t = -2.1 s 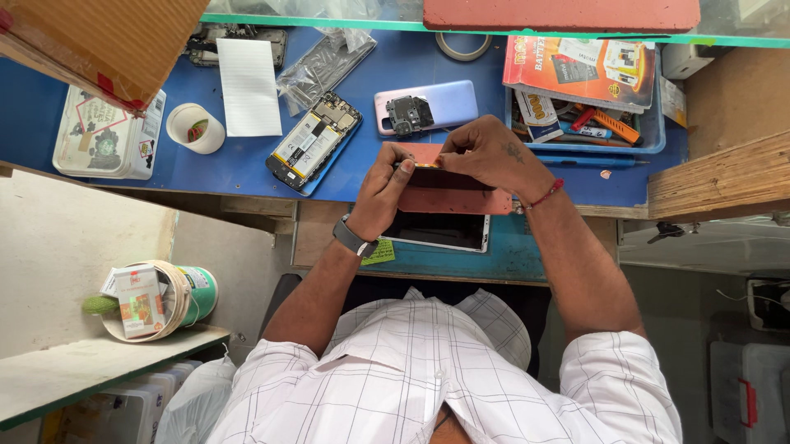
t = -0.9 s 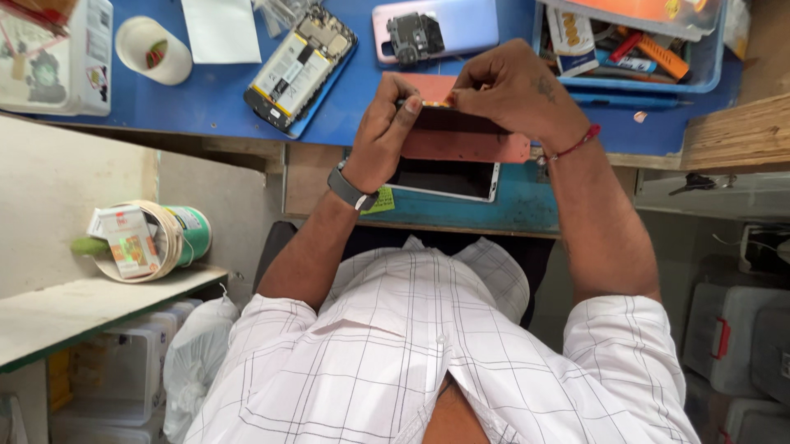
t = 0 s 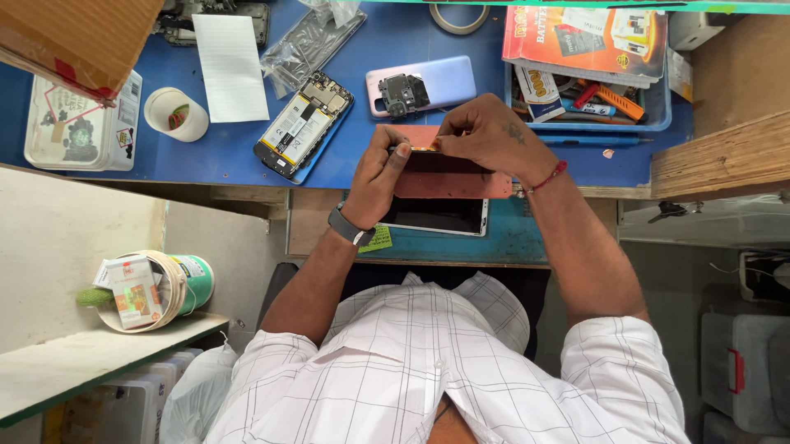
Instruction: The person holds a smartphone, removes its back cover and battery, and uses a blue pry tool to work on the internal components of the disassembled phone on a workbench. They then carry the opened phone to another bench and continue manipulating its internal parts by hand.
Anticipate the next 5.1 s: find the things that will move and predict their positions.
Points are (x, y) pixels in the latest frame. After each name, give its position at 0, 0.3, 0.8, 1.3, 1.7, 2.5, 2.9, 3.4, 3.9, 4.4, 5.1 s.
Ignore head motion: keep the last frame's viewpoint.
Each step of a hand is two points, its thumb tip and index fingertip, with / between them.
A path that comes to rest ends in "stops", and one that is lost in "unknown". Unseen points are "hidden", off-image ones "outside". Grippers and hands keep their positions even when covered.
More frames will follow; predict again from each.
opened smartphone with exposed battery and circuit board: (439, 160) (440, 161) (441, 160) (440, 160) (437, 162) (410, 197) (387, 252) (375, 343) (299, 425) outside outside
left hand: (406, 143)/(406, 148) (405, 143)/(407, 149) (405, 144)/(407, 149) (406, 144)/(406, 148) (403, 143)/(403, 149) (400, 214)/(373, 170) (392, 264)/(380, 201) (369, 352)/(371, 284) (286, 437)/(287, 356) outside/(358, 427) outside
right hand: (436, 144)/(442, 151) (438, 145)/(442, 151) (437, 144)/(443, 150) (439, 143)/(444, 150) (438, 142)/(443, 149) (451, 208)/(435, 195) (401, 311)/(400, 284) (424, 343)/(437, 333) unknown

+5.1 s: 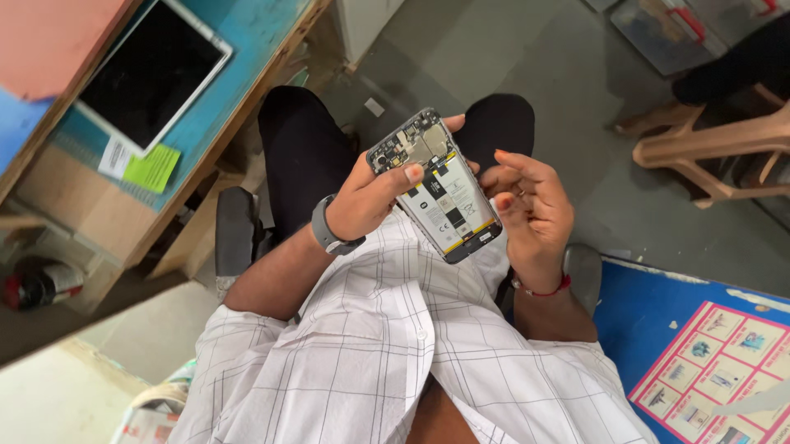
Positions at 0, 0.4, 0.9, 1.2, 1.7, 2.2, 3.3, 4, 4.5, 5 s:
opened smartphone with exposed battery and circuit board: (436, 185) (504, 42) outside outside hidden hidden hidden hidden hidden hidden
left hand: (422, 166)/(457, 120) (503, 29)/outside outside unknown
right hand: (502, 200)/(506, 157) (528, 25)/(518, 16) outside outside unknown

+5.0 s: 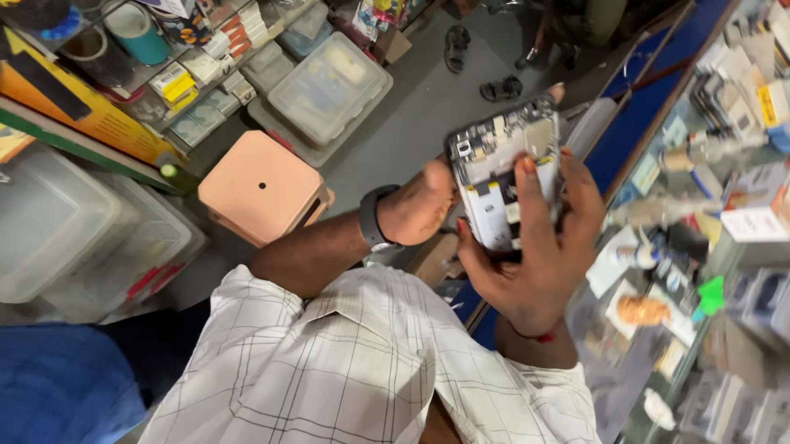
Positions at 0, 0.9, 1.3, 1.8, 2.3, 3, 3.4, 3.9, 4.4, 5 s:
opened smartphone with exposed battery and circuit board: (506, 176) outside outside outside outside outside outside outside outside outside
left hand: (427, 151)/(519, 131) outside outside outside outside outside outside outside outside outside
right hand: (463, 217)/(524, 157) outside outside outside outside outside outside outside outside outside

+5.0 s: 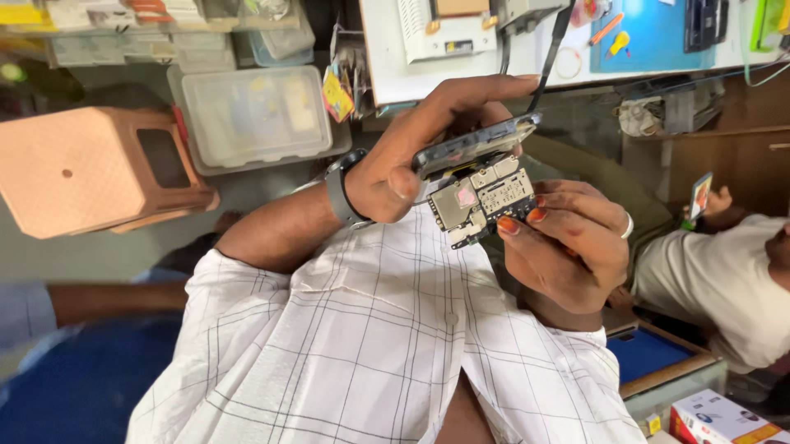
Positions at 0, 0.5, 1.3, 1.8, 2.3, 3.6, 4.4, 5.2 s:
opened smartphone with exposed battery and circuit board: (475, 150) (508, 15) (557, 11) (568, 7) (560, 4) (547, 72) (560, 58) (564, 43)
left hand: (394, 191)/(512, 84) outside outside outside outside (562, 4)/(546, 20) (527, 49)/outside (540, 22)/outside
right hand: (488, 211)/(506, 224) (543, 30)/(570, 42) outside outside outside (580, 27)/outside (598, 11)/outside (602, 2)/outside

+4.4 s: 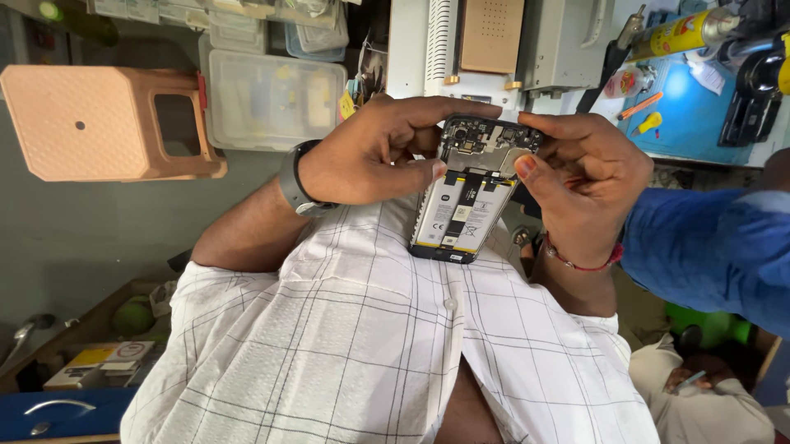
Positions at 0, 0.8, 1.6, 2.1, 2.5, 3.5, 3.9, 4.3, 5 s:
opened smartphone with exposed battery and circuit board: (470, 187) (469, 180) (507, 145) (532, 203) (522, 246) (590, 258) (585, 282) (647, 253) (727, 217)
left hand: (439, 171)/(488, 110) (448, 154)/(484, 72) (498, 68)/(513, 56) (537, 127)/(547, 141) (528, 174)/(539, 186) (573, 231)/(583, 211) (611, 279)/(631, 258) (643, 266)/(690, 226) (720, 235)/(784, 189)
right hand: (518, 153)/(534, 126) (516, 150)/(540, 117) (511, 179)/(528, 170) (530, 231)/(560, 226) (510, 277)/(536, 278) (556, 325)/(545, 320) (578, 335)/(563, 307) (618, 287)/(614, 266) (694, 257)/(684, 241)

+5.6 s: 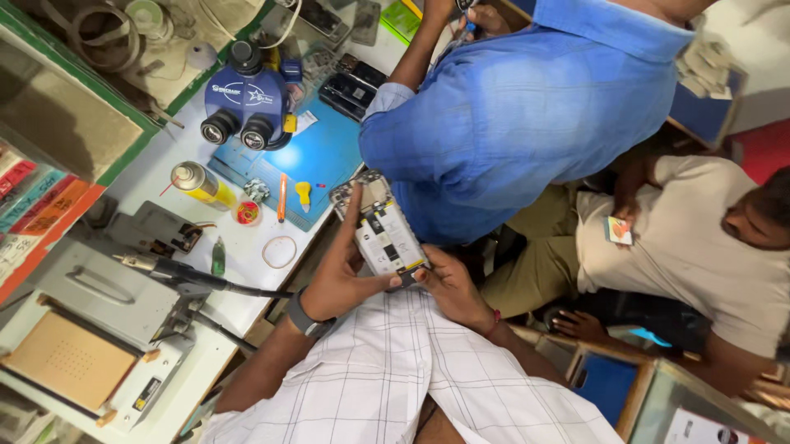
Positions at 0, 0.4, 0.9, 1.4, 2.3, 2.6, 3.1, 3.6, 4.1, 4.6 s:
opened smartphone with exposed battery and circuit board: (380, 229) (353, 233) (417, 245) (393, 246) (307, 222) (326, 231) (358, 264) (396, 297) (393, 327) (287, 438)
left hand: (398, 282)/(355, 187) (387, 274)/(316, 200) (446, 283)/(383, 209) (425, 281)/(364, 216) (333, 263)/(282, 188) (349, 272)/(301, 197) (391, 297)/(326, 234) (433, 326)/(365, 272) (424, 359)/(357, 300) outside/(231, 435)
right hand: (419, 271)/(405, 255) (458, 253)/(434, 251) (464, 251)/(447, 249) (437, 266)/(420, 242) (354, 254)/(348, 223) (371, 265)/(367, 233) (407, 287)/(395, 258) (443, 309)/(425, 284) (453, 323)/(437, 308) (424, 356)/(417, 333)

